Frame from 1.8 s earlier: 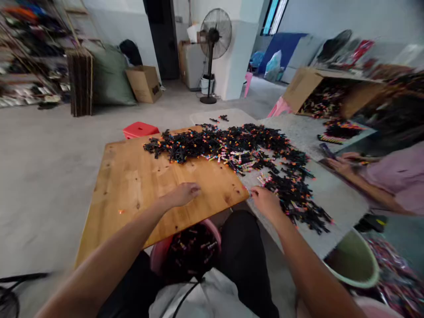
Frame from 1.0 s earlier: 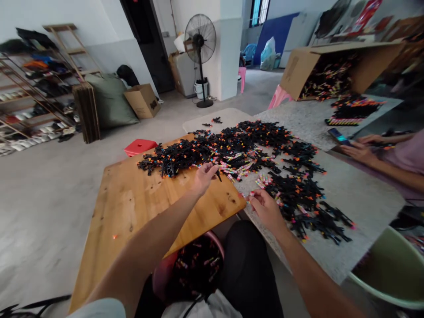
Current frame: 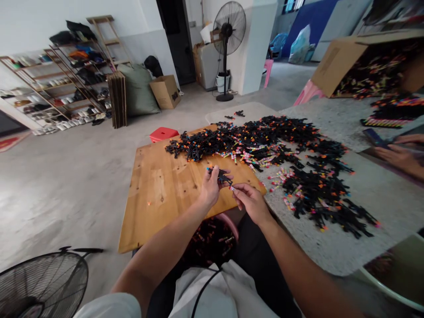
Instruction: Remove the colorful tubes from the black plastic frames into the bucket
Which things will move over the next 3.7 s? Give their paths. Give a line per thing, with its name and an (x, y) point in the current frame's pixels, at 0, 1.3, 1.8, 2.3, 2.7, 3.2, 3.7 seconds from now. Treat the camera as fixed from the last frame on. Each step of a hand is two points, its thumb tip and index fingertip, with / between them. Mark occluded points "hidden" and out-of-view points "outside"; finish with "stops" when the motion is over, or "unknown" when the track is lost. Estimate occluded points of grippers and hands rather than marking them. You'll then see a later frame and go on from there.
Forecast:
black plastic frame: (222, 178) (221, 182) (220, 183) (219, 188) (219, 190) hidden hidden
colorful tube: (234, 188) (233, 190) (233, 191) (232, 194) (231, 195) (229, 204) hidden
left hand: (218, 164)/(220, 169) (214, 169)/(217, 174) (214, 174)/(218, 179) (215, 178)/(218, 183) (206, 184)/(203, 177) (224, 206)/(228, 203) (224, 226)/(227, 224)
right hand: (233, 191)/(231, 190) (234, 191)/(232, 191) (233, 194)/(231, 191) (234, 195)/(231, 193) (235, 202)/(227, 194) (234, 209)/(227, 205) (280, 186)/(277, 188)

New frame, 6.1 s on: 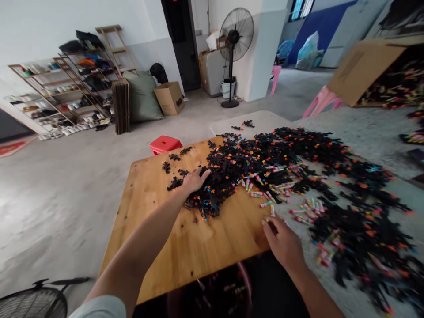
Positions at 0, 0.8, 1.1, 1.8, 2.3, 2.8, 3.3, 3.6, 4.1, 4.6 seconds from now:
bunch of black plastic frames: (207, 188) (196, 214) stops
colorful tube: (266, 221) (252, 255) (244, 260) (240, 283) (242, 281) (232, 299) hidden hidden hidden hidden
black plastic frame: hidden (206, 241) (209, 251) (218, 277) (219, 280) (218, 298) hidden hidden hidden hidden
black plastic frame: hidden hidden hidden hidden hidden (193, 262) (202, 252) (210, 247) (216, 265) (213, 264)
colorful tube: hidden hidden hidden hidden hidden hidden (268, 206) (260, 218) (238, 255) (239, 254)
left hand: (211, 172)/(205, 171) (215, 228)/(208, 231) (216, 262)/(217, 237) (227, 289)/(235, 270) (231, 295)/(237, 282) (226, 317)/(227, 314) (195, 254)/(206, 243) (201, 248)/(209, 239) (226, 267)/(213, 254) (222, 262)/(209, 255)
right hand: (265, 224)/(265, 220) (246, 254)/(246, 248) (245, 267)/(243, 256) (241, 289)/(240, 277) (242, 285)/(242, 280) (232, 300)/(232, 299) (272, 215)/(274, 215) (259, 222)/(260, 226) (234, 258)/(235, 251) (234, 260)/(233, 249)

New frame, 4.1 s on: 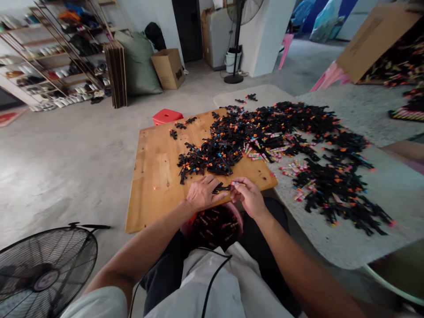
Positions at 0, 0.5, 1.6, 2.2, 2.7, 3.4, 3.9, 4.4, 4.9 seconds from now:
black plastic frame: (221, 188) (219, 188) (222, 204) hidden hidden hidden hidden hidden hidden
colorful tube: (237, 184) (238, 185) (229, 205) hidden hidden hidden hidden hidden hidden
black plastic frame: hidden hidden hidden (229, 169) (227, 172) (230, 177) (229, 185) (222, 203) hidden
colorful tube: hidden hidden hidden (251, 155) (240, 173) (241, 181) (242, 184) hidden hidden
left hand: (227, 193)/(217, 189) (224, 191)/(214, 189) (223, 208)/(214, 203) (226, 172)/(227, 167) (226, 176)/(234, 169) (230, 186)/(238, 175) (233, 190)/(231, 183) (230, 207)/(224, 205) (226, 175)/(234, 169)
right hand: (234, 184)/(234, 183) (234, 186)/(233, 184) (231, 217)/(225, 213) (252, 161)/(253, 158) (239, 174)/(237, 174) (239, 179)/(238, 178) (235, 185)/(232, 185) (229, 204)/(228, 206) (250, 157)/(250, 154)

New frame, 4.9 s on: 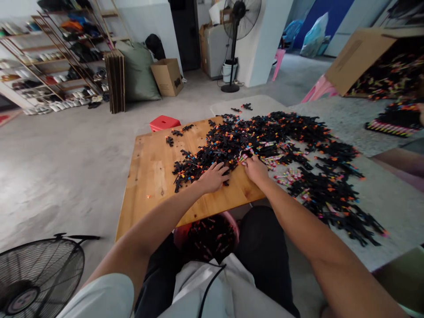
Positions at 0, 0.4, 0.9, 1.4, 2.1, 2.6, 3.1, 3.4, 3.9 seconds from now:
black plastic frame: (225, 177) (222, 174) (219, 176) (224, 184) (224, 186) (224, 189) (224, 196) hidden hidden
colorful tube: (244, 159) (241, 176) (236, 184) (236, 181) (236, 187) (237, 187) (235, 192) (222, 235) hidden
left hand: (222, 184)/(229, 177) (226, 170)/(225, 169) (221, 170)/(220, 172) (227, 186)/(229, 189) (229, 190)/(235, 187) (229, 193)/(234, 189) (230, 199)/(229, 207) (218, 208)/(217, 206) (223, 182)/(224, 179)
right hand: (246, 165)/(246, 162) (239, 176)/(239, 178) (237, 182)/(236, 183) (238, 179)/(236, 180) (241, 186)/(236, 186) (241, 183)/(238, 186) (237, 185)/(235, 191) (238, 200)/(237, 206) (250, 164)/(250, 160)

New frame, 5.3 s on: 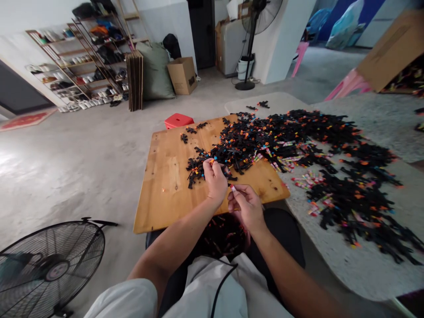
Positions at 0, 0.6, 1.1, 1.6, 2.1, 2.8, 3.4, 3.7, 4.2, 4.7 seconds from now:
black plastic frame: hidden hidden (235, 171) (220, 172) (220, 181) (232, 182) (235, 184) (236, 183) (233, 196) hidden
colorful tube: hidden hidden (259, 152) (253, 167) (254, 175) (243, 181) (245, 182) (247, 185) (243, 199) hidden
left hand: (214, 162)/(216, 161) (220, 164)/(222, 164) (236, 169)/(238, 169) (214, 158)/(213, 159) (223, 179)/(222, 176) (234, 187)/(237, 179) (237, 190)/(239, 179) (238, 189)/(238, 181) (237, 200)/(236, 194) (234, 181)/(236, 180)
right hand: (233, 190)/(234, 189) (235, 222)/(235, 222) (262, 160)/(258, 155) (254, 171)/(253, 169) (252, 175)/(251, 175) (243, 182)/(238, 179) (245, 182)/(241, 180) (246, 186)/(239, 181) (243, 199)/(237, 196) (248, 201)/(244, 203)

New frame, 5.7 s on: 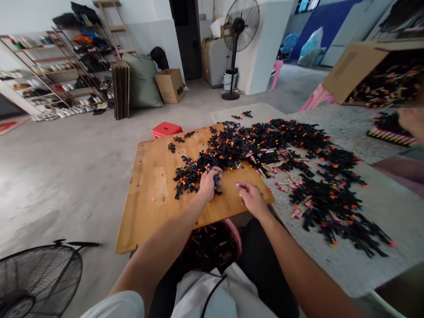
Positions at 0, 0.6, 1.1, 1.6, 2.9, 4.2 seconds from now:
black plastic frame: (217, 180) (214, 186) (215, 186) (219, 199) hidden hidden
colorful tube: (238, 185) (227, 198) (224, 201) (234, 216) hidden hidden
black plastic frame: hidden hidden hidden hidden (214, 189) (222, 201)
colorful tube: hidden hidden hidden hidden (237, 187) (234, 199)
left hand: (216, 172)/(221, 172) (214, 172)/(218, 175) (212, 173)/(218, 175) (206, 176)/(208, 171) (214, 190)/(216, 189) (233, 211)/(223, 211)
right hand: (237, 186)/(235, 187) (227, 199)/(224, 199) (224, 201)/(219, 201) (233, 219)/(229, 223) (236, 183)/(237, 184) (233, 198)/(231, 198)

